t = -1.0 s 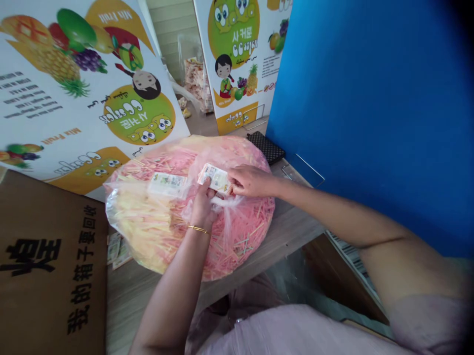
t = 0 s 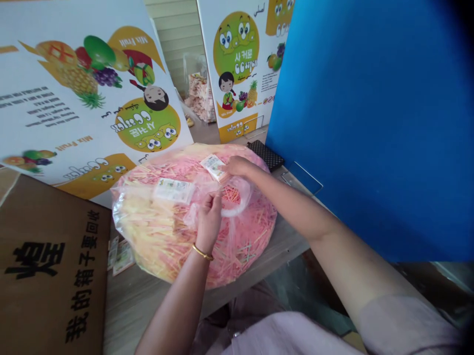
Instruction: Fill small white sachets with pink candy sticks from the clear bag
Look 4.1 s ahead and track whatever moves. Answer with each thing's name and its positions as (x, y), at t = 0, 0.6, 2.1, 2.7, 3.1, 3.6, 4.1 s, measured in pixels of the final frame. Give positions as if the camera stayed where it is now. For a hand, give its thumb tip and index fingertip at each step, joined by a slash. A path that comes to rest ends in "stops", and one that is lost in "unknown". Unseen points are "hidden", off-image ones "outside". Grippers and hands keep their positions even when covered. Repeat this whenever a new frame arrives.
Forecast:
left hand: (221, 192)/(221, 199) (232, 200)/(233, 195) (247, 204)/(244, 203) (224, 190)/(223, 186) (234, 228)/(236, 226) (241, 212)/(241, 211) (227, 205)/(224, 207)

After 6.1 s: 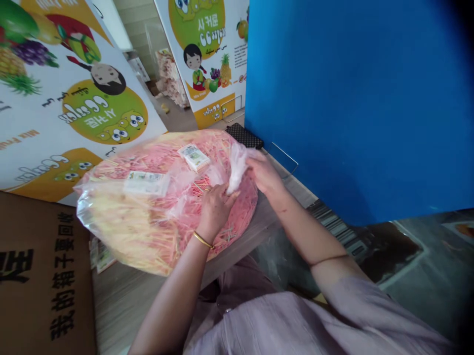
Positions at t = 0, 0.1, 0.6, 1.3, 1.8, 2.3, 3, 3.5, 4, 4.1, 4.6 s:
large clear bag of pink and yellow candy sticks: (168, 200) (168, 200) (166, 201) (166, 201) (172, 200) (175, 205) (168, 211) (171, 210) (171, 210) (170, 210) (165, 213)
small stack of white sachets: (194, 157) (194, 157) (194, 157) (194, 157) (194, 157) (194, 157) (194, 157) (194, 157) (187, 160) (186, 159) (171, 160)
left hand: (238, 191)/(234, 191) (238, 191)/(234, 190) (230, 196)/(231, 196) (227, 198)/(227, 199) (233, 216)/(235, 206) (137, 246)/(86, 244) (130, 251)/(100, 241) (155, 215)/(151, 205) (120, 222)/(128, 216) (113, 227)/(122, 228) (102, 243)/(116, 230)

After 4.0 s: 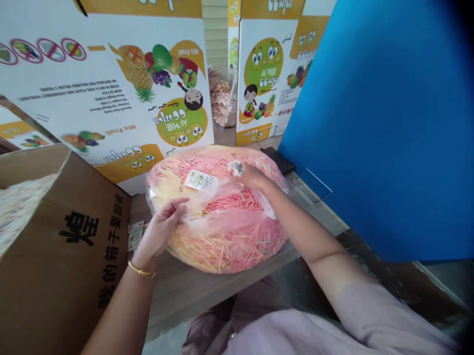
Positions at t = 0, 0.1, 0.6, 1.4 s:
small stack of white sachets: (236, 169) (235, 168) (222, 166) hidden
left hand: (187, 207)/(188, 204) (180, 210)/(183, 213) (166, 223)/(173, 215) (210, 213)/(207, 194)
right hand: (233, 174)/(240, 165) (232, 178)/(238, 165) (216, 174)/(225, 160) unknown

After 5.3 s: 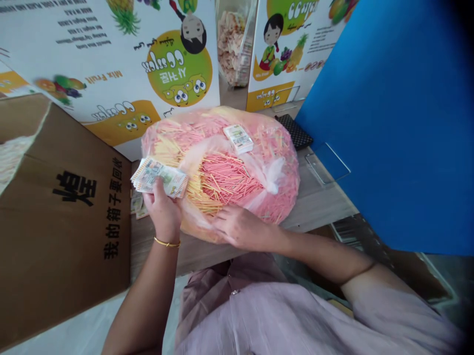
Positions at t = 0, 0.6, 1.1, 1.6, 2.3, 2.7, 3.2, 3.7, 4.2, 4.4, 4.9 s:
wide stack of white sachets: (160, 178) (207, 178) (234, 180) (255, 165) (250, 168) (250, 169) (255, 158) (248, 165) stops
single white sachet: hidden hidden hidden hidden hidden hidden (248, 173) (228, 193) (227, 198) (225, 200) (223, 195)
left hand: (157, 177)/(155, 169) (203, 181)/(201, 174) (225, 190)/(213, 171) (220, 208)/(228, 200) (205, 194)/(193, 174) (230, 213)/(230, 197) (228, 211)/(234, 201) (222, 184)/(233, 182) (226, 193)/(229, 197) (225, 195)/(225, 200) (222, 201)/(222, 209)
right hand: (215, 233)/(209, 227) (227, 178)/(220, 167) (231, 182)/(229, 173) (253, 166)/(251, 157) (252, 167)/(255, 158) (253, 169)/(258, 152) (263, 158)/(265, 165) (235, 187)/(241, 194) (229, 185)/(236, 190) (227, 187)/(232, 191) (228, 181)/(231, 182)

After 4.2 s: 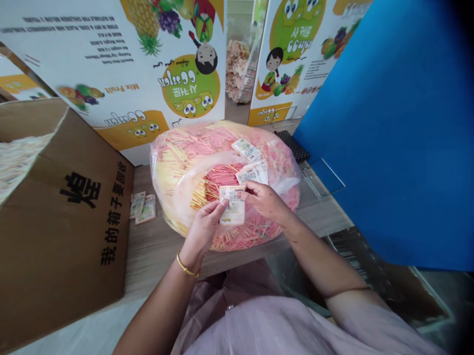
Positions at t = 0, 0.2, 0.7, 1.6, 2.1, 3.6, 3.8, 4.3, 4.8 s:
single white sachet: (232, 205) (229, 207) (228, 203) (225, 207) (237, 198) (217, 218) (196, 219) (200, 219) (202, 218)
left hand: (232, 201)/(233, 205) (230, 202)/(228, 208) (227, 209)/(225, 216) (226, 206)/(228, 206) (226, 208)/(224, 201) (214, 216)/(214, 214) (193, 219)/(194, 218) (197, 221)/(201, 216) (197, 218)/(200, 214)
right hand: (234, 193)/(239, 198) (232, 195)/(236, 199) (234, 190)/(236, 190) (230, 204)/(236, 206) (245, 195)/(252, 201) (235, 199)/(236, 203) (229, 192)/(228, 194) (222, 187)/(215, 186) (224, 180)/(217, 178)

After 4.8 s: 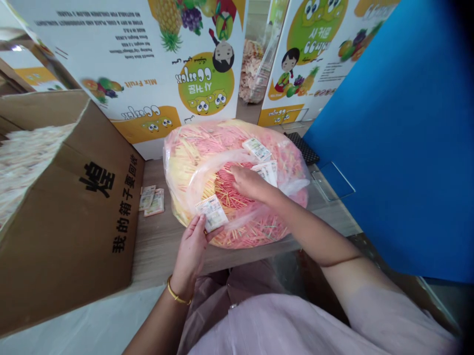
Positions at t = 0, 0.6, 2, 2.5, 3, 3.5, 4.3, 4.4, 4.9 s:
single white sachet: (212, 213) (225, 205) (227, 194) (227, 195) (233, 193) (234, 195) (234, 192) (235, 191) (238, 190)
small bunch of pink candy sticks: (229, 170) (229, 171) (227, 185) (230, 189) (266, 143) (247, 162) (243, 174) stops
left hand: (208, 213)/(210, 210) (222, 202)/(227, 201) (228, 195)/(230, 194) (230, 199)/(231, 198) (230, 199)/(234, 197) (231, 200)/(236, 197) (232, 194)/(237, 191) stops
right hand: (234, 178)/(227, 175) (225, 170)/(222, 173) (229, 191)/(227, 183) (232, 197)/(232, 191) (264, 128)/(259, 156) (241, 155)/(239, 178) (233, 166)/(217, 180) (233, 165)/(216, 178) (241, 156)/(217, 160)

